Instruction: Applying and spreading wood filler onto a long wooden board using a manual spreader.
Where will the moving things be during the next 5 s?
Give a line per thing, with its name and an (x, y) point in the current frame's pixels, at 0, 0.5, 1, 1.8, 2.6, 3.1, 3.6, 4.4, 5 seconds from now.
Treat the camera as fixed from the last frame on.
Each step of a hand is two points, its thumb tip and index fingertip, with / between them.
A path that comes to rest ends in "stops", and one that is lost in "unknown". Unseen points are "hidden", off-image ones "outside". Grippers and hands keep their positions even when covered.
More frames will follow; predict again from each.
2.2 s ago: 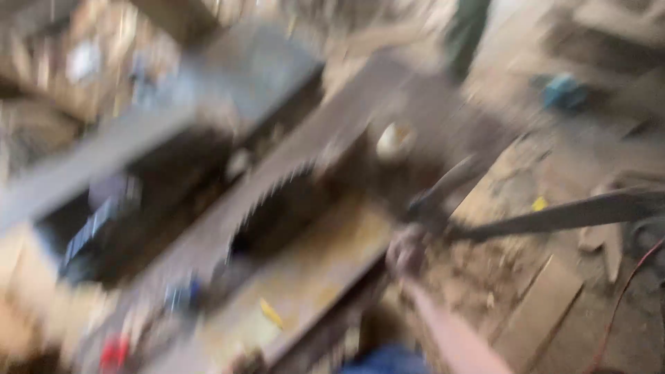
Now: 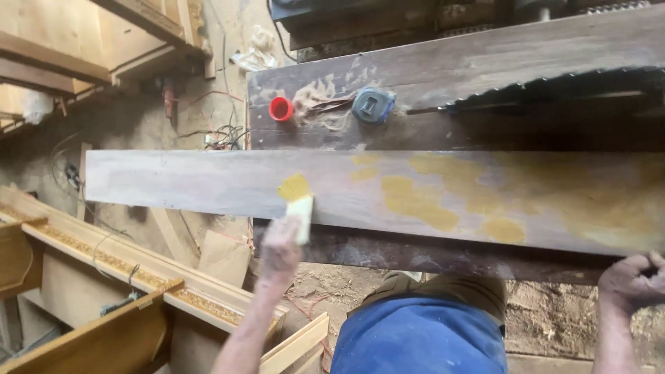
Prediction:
pale yellow plastic spreader: (299, 218) (300, 229) (239, 203) (294, 201) (235, 200) (321, 221) (291, 211) (328, 234) (273, 192)
left hand: (298, 228)/(296, 212) (303, 243)/(302, 225) (240, 213)/(238, 208) (293, 207)/(293, 204) (235, 205)/(233, 198) (315, 227)/(315, 225) (293, 219)/(295, 221) (326, 251)/(328, 239) (269, 201)/(255, 195)
right hand: (651, 267)/(649, 255) (654, 263)/(647, 252) (654, 266)/(650, 252) outside/(658, 265) (652, 268)/(652, 253) outside/(662, 265) (659, 259)/(663, 247) outside (637, 260)/(640, 260)

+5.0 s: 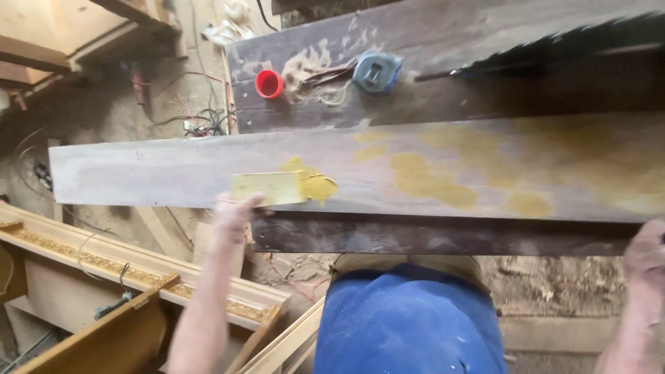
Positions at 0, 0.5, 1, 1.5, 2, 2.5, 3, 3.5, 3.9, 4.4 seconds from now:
pale yellow plastic spreader: (270, 188) (260, 197) (264, 173) (313, 189) (313, 191) (306, 187) (245, 163) (359, 189) (363, 192) (353, 156)
left hand: (268, 199)/(251, 193) (256, 210)/(262, 212) (261, 178)/(260, 184) (304, 200)/(318, 185) (302, 199)/(315, 188) (291, 196)/(307, 184) (242, 168)/(235, 174) (346, 197)/(358, 186) (353, 206)/(361, 194) (340, 161)/(342, 152)
right hand: (653, 229)/(654, 229) (491, 239)/(501, 225) (444, 214)/(465, 209) (447, 217)/(464, 212) (448, 219)/(465, 211) (448, 219)/(464, 212) (454, 216)/(468, 210) (447, 219)/(466, 210) stops

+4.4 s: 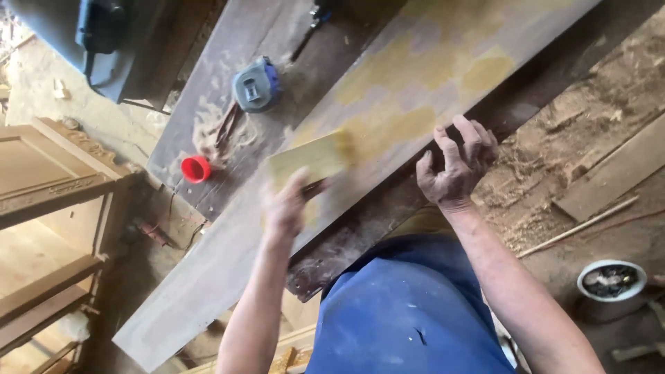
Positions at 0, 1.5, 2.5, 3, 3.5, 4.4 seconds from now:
pale yellow plastic spreader: (310, 163) (375, 218) (335, 246) (268, 246) (301, 233) (355, 235)
left hand: (302, 176)/(298, 168) (367, 237)/(377, 219) (337, 279)/(335, 251) (272, 259)/(261, 269) (301, 242)/(295, 239) (367, 258)/(363, 236)
right hand: (427, 153)/(434, 129) (432, 152)/(437, 129) (434, 153)/(440, 132) (434, 152)/(440, 130) (433, 152)/(439, 131) (440, 150)/(441, 131)

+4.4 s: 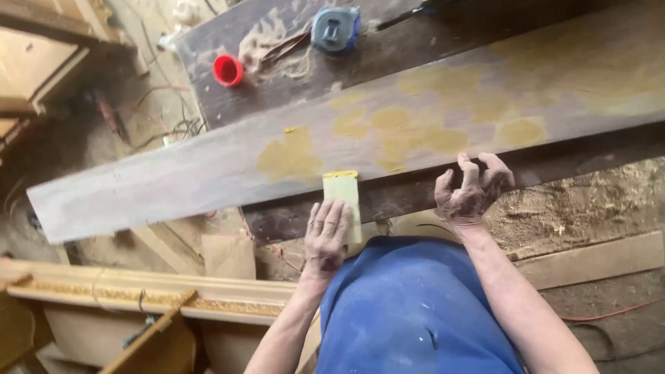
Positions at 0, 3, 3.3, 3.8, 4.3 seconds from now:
pale yellow plastic spreader: (342, 206) (210, 213) (208, 218) (244, 219) (230, 219)
white wood filler bottle: hidden (538, 74) (391, 136) (370, 141) (365, 141)
left hand: (340, 230)/(349, 209) (209, 225)/(205, 224) (210, 227)/(212, 226) (250, 234)/(246, 222) (232, 238)/(237, 219)
right hand: (449, 171)/(459, 156) (497, 117)/(583, 25) (380, 159)/(421, 91) (367, 157)/(392, 116) (359, 158)/(386, 118)

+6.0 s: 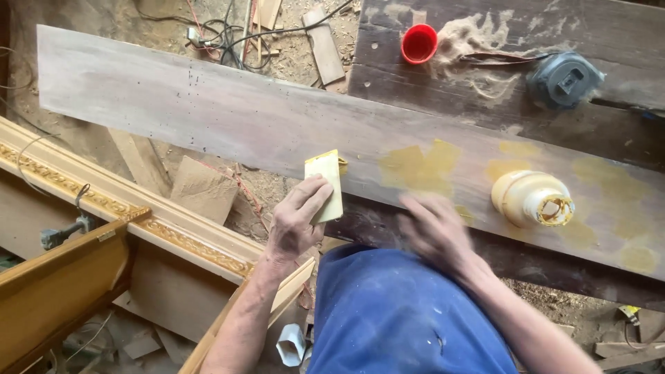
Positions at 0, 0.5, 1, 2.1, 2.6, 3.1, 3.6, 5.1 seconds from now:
pale yellow plastic spreader: (324, 186) (332, 181) (335, 197) (322, 196) (300, 178) (332, 166) (387, 223) (343, 174)
left hand: (323, 204)/(333, 188) (323, 191)/(326, 173) (335, 209)/(335, 190) (318, 204)/(321, 191) (309, 182)/(300, 175) (326, 181)/(319, 182) (380, 228)/(387, 211) (349, 187)/(356, 183)
right hand: (400, 220)/(400, 202) (339, 183)/(336, 181) (343, 199)/(342, 195) (340, 187)/(334, 178) (439, 204)/(431, 199) (450, 211)/(446, 208) stops

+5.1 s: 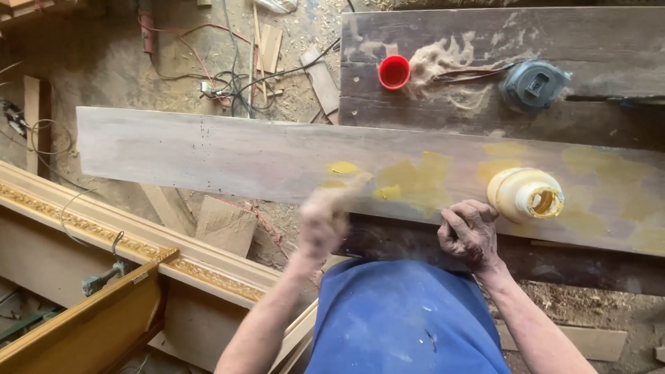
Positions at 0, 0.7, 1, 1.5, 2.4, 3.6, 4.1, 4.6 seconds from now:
pale yellow plastic spreader: (341, 193) (347, 212) (308, 177) (282, 185) (389, 176) (510, 240) (500, 241) (449, 221)
white wood filler bottle: (525, 194) (525, 194) (525, 194) (525, 194) (525, 194) (498, 182) (502, 183) (509, 192)
left hand: (348, 204)/(354, 200) (338, 215)/(346, 203) (303, 185)/(312, 178) (296, 199)/(292, 192) (394, 189)/(392, 185) (492, 231)/(515, 225) (482, 229)/(506, 223) (440, 214)/(459, 204)
right hand: (449, 218)/(443, 211) (449, 218)/(443, 212) (448, 217)/(443, 211) (448, 216)/(443, 211) (455, 229)/(451, 225) (486, 198)/(533, 176) (488, 194)/(538, 178) (470, 197)/(540, 183)

